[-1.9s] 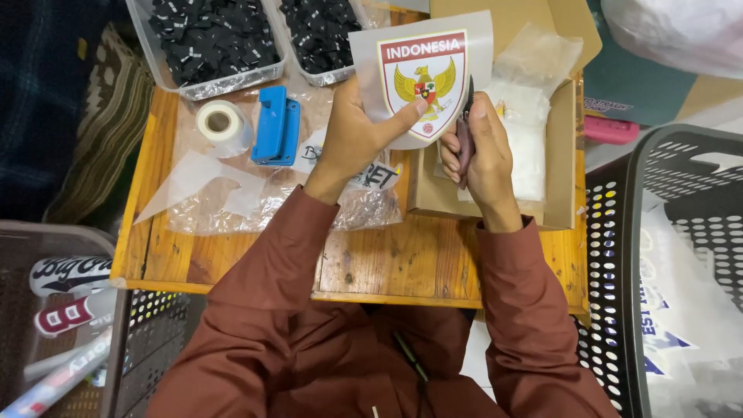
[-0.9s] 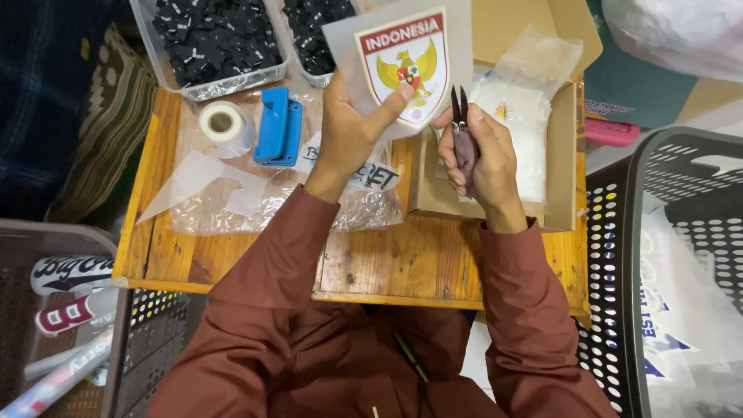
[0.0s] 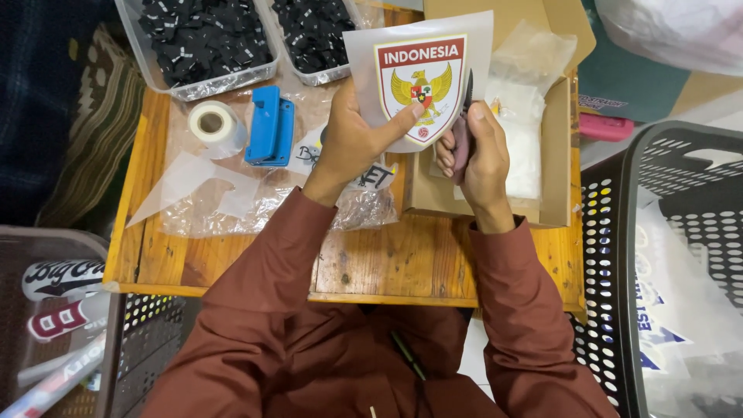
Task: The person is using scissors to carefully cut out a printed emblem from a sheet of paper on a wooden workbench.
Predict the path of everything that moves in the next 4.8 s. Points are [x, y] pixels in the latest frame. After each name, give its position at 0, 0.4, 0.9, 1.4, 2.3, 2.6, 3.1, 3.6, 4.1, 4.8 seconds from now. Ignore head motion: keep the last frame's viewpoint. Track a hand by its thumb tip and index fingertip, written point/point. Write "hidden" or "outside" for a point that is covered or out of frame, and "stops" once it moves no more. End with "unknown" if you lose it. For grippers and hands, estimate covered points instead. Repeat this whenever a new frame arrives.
Indonesia emblem on translucent sheet: [420, 88] [419, 87] [419, 88] [421, 92] [424, 94] [424, 96] [427, 99] [430, 102] [433, 105] [438, 112]
purple-handled thread snips: [462, 125] [460, 125] [461, 125] [461, 125] [463, 124] [464, 124] [466, 125] [469, 123] [472, 125] [477, 124]
left hand: [423, 110]/[414, 74] [422, 110]/[408, 64] [421, 109]/[411, 68] [424, 112]/[413, 70] [425, 118]/[412, 75] [427, 120]/[415, 80] [434, 124]/[414, 80] [437, 127]/[418, 81] [438, 130]/[421, 85] [440, 137]/[428, 90]
right hand: [472, 107]/[460, 134] [470, 109]/[457, 135] [469, 109]/[457, 134] [469, 110]/[453, 129] [470, 108]/[447, 120] [472, 109]/[448, 119] [476, 107]/[447, 109] [480, 104]/[447, 113] [483, 106]/[450, 108] [492, 108]/[457, 112]

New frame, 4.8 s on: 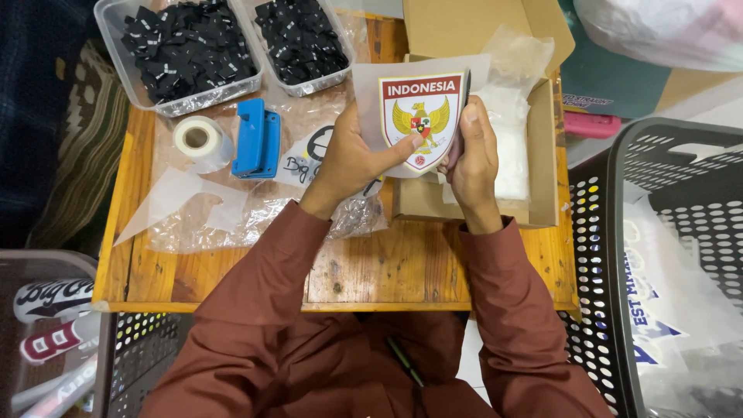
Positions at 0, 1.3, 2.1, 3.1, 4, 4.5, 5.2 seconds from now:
Indonesia emblem on translucent sheet: [420, 118] [426, 129] [424, 128] [404, 101] [355, 77] [355, 76] [368, 84]
purple-handled thread snips: [460, 129] [465, 121] [466, 121] [489, 110] [452, 123] [409, 146] [416, 146]
left hand: [423, 144]/[410, 98] [429, 150]/[417, 107] [427, 150]/[415, 105] [380, 101]/[372, 73] [392, 97]/[381, 99] [394, 98]/[374, 77] [403, 107]/[375, 75]
right hand: [474, 113]/[440, 118] [481, 107]/[452, 112] [481, 109]/[449, 112] [449, 101]/[460, 99] [476, 103]/[436, 112] [423, 124]/[394, 132] [430, 123]/[401, 130]

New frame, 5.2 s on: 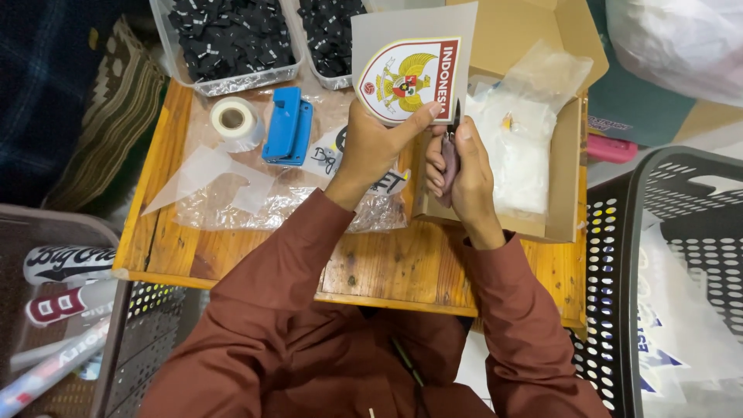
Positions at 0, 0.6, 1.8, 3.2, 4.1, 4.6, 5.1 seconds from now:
Indonesia emblem on translucent sheet: [410, 84] [409, 86] [412, 89] [420, 99] [427, 106] stops
purple-handled thread snips: [449, 149] [448, 145] [451, 145] [459, 146] [469, 144] stops
left hand: [442, 109]/[417, 76] [441, 112]/[416, 74] [442, 118]/[423, 74] [450, 129]/[433, 79] [436, 103]/[424, 94] [441, 103]/[428, 94] [446, 110]/[429, 92]
right hand: [467, 128]/[436, 132] [464, 130]/[436, 133] [467, 128]/[442, 137] [476, 128]/[449, 129] [482, 126]/[462, 118] stops

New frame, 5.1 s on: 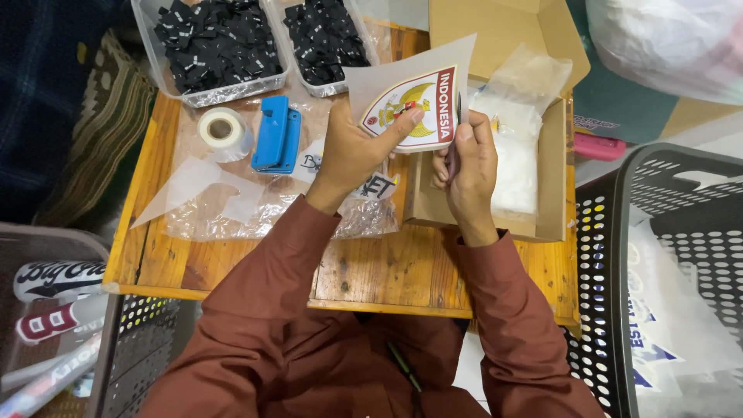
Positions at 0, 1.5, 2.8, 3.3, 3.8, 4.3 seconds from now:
Indonesia emblem on translucent sheet: [410, 113] [411, 115] [416, 122] [423, 130] stops
purple-handled thread snips: [454, 146] [454, 148] [459, 150] [465, 147] stops
left hand: [430, 115]/[413, 97] [431, 119]/[417, 101] [436, 128]/[419, 107] [443, 139]/[425, 115] [445, 142]/[430, 118] [445, 145]/[431, 120]
right hand: [467, 128]/[451, 117] [468, 134]/[454, 132] [472, 130]/[456, 127] [480, 128]/[462, 126] [481, 130]/[462, 130] [484, 130]/[467, 132]

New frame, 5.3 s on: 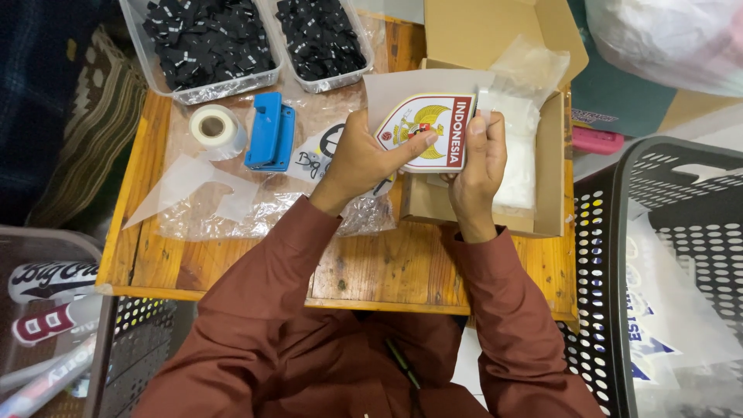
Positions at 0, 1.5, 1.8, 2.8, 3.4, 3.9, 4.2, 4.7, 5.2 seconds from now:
Indonesia emblem on translucent sheet: [424, 132] [395, 100] [408, 113] [370, 66] [376, 70] [387, 77] stops
purple-handled thread snips: [471, 123] [536, 124] [486, 124] [445, 142] [435, 148] stops
left hand: [442, 137]/[429, 118] [407, 106]/[401, 114] [412, 126]/[410, 127] [392, 86]/[393, 85] [404, 91]/[399, 94] [418, 101]/[408, 97] stops
right hand: [483, 122]/[468, 124] [544, 121]/[523, 107] [456, 120]/[460, 121] [446, 126]/[433, 124] [441, 120]/[412, 121] [448, 122]/[424, 126] [449, 121]/[428, 131] [444, 123]/[431, 142] [450, 123]/[429, 129]

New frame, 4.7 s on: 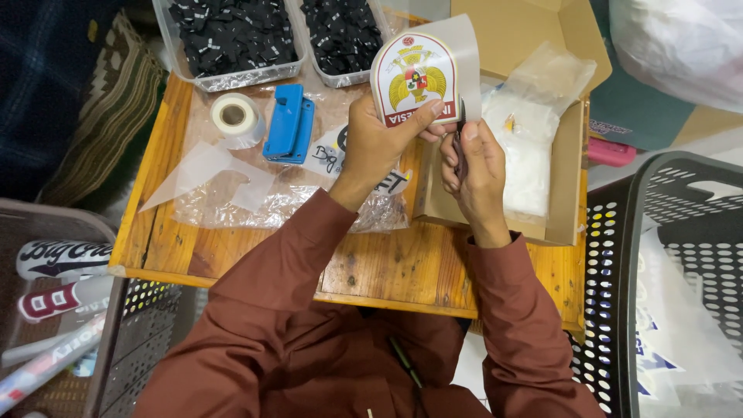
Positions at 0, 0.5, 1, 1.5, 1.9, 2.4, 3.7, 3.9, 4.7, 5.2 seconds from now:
Indonesia emblem on translucent sheet: [416, 80] [415, 80] [415, 81] [418, 86] [420, 88] [422, 90] [400, 73] [400, 73] [431, 104] [430, 100]
purple-handled thread snips: [459, 147] [459, 146] [460, 145] [462, 144] [463, 144] [464, 145] [471, 150] [488, 149] [477, 147] [473, 146]
left hand: [442, 107]/[437, 100] [443, 106]/[434, 100] [444, 107]/[435, 103] [445, 111]/[438, 105] [447, 117]/[439, 109] [449, 121]/[442, 111] [429, 98]/[425, 89] [428, 96]/[424, 90] [457, 134]/[444, 115] [449, 118]/[437, 104]
right hand: [468, 126]/[453, 145] [474, 126]/[451, 131] [474, 126]/[452, 130] [475, 126]/[453, 132] [477, 126]/[457, 137] [477, 125]/[460, 137] [473, 127]/[450, 137] [492, 131]/[471, 140] [487, 124]/[462, 129] [485, 124]/[465, 134]

